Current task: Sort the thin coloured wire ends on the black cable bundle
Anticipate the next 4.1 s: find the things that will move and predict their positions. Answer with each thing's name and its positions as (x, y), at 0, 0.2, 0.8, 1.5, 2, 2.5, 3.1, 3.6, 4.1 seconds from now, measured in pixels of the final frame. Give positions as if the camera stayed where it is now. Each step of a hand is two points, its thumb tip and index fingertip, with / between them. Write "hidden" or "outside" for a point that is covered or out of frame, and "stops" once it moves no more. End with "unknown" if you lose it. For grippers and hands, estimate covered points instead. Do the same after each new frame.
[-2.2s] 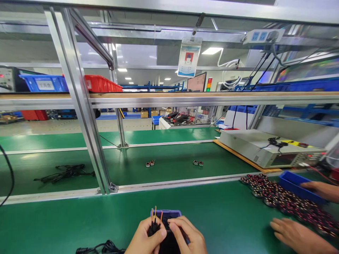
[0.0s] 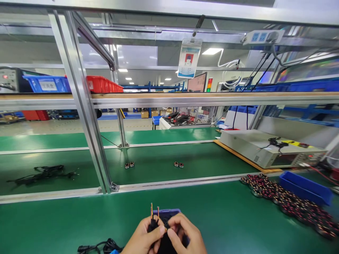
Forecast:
left hand: (164, 221)/(161, 230) (164, 229)/(161, 228) (163, 223)/(161, 224) (165, 224)/(162, 232) (165, 221)/(160, 230) (167, 223)/(162, 232) stops
right hand: (171, 223)/(167, 223) (167, 228)/(168, 236) (169, 227)/(165, 220) (170, 229)/(166, 234) (173, 219)/(167, 222) (173, 220)/(168, 218) (173, 222)/(166, 222) (173, 222)/(166, 223) (170, 225)/(162, 221)

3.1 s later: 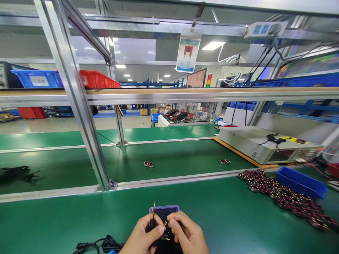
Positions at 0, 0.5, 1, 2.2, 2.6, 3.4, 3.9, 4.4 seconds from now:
left hand: (165, 220)/(161, 229) (165, 221)/(161, 230) (165, 220)/(159, 229) (167, 225)/(160, 233) (165, 220)/(159, 229) (165, 225)/(160, 234) (165, 225)/(161, 234) (167, 230)/(161, 237)
right hand: (171, 219)/(165, 219) (171, 219)/(165, 220) (168, 221)/(161, 218) (170, 218)/(167, 222) (168, 219)/(163, 226) (168, 221)/(163, 228) (170, 219)/(166, 224) (170, 219)/(167, 228)

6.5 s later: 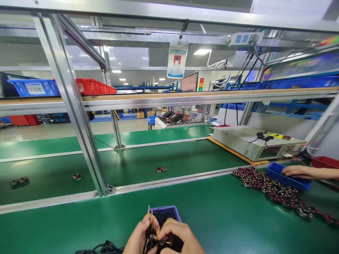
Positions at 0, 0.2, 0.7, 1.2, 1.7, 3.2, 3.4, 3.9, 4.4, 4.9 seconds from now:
black cable bundle with coloured wire ends: (151, 234) (150, 239) (154, 240) (152, 238) (153, 239) (152, 235) (153, 237) (153, 237) (152, 237) (153, 242)
left hand: (152, 217)/(156, 229) (154, 214)/(157, 229) (162, 229)/(163, 234) (159, 222)/(157, 233) (159, 224)/(157, 234) (160, 224)/(157, 235) (162, 226)/(158, 236) (161, 225)/(158, 234) (161, 225)/(157, 235) (165, 232)/(160, 241)
right hand: (158, 249)/(157, 244) (166, 222)/(161, 225) (165, 224)/(166, 232) (165, 228)/(162, 235) (170, 219)/(166, 229) (168, 221)/(167, 234) (166, 223)/(165, 234) (168, 220)/(166, 221) (166, 221)/(163, 222) (166, 226)/(168, 243)

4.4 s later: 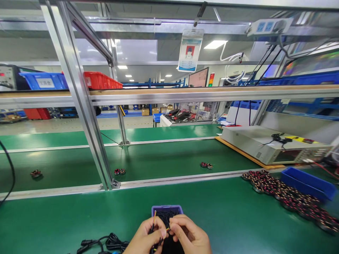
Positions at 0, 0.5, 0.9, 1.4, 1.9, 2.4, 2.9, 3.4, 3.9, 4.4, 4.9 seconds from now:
black cable bundle with coloured wire ends: (157, 236) (157, 241) (158, 238) (158, 240) (156, 236) (156, 238) (156, 240) (161, 246) stops
left hand: (166, 225)/(162, 234) (170, 232)/(165, 241) (169, 229)/(163, 235) (168, 230)/(163, 238) (164, 226)/(161, 232) (160, 232)/(160, 224) (163, 226)/(158, 224) (166, 227)/(163, 234) (168, 227)/(164, 234) (171, 229)/(165, 236) (170, 229)/(166, 237)
right hand: (172, 222)/(168, 222) (172, 227)/(172, 243) (173, 224)/(167, 227) (173, 225)/(169, 228) (171, 225)/(163, 227) (167, 231)/(163, 230) (167, 234)/(163, 231) (170, 230)/(167, 235) (173, 217)/(169, 212) (174, 219)/(171, 217) (172, 221)/(172, 227)

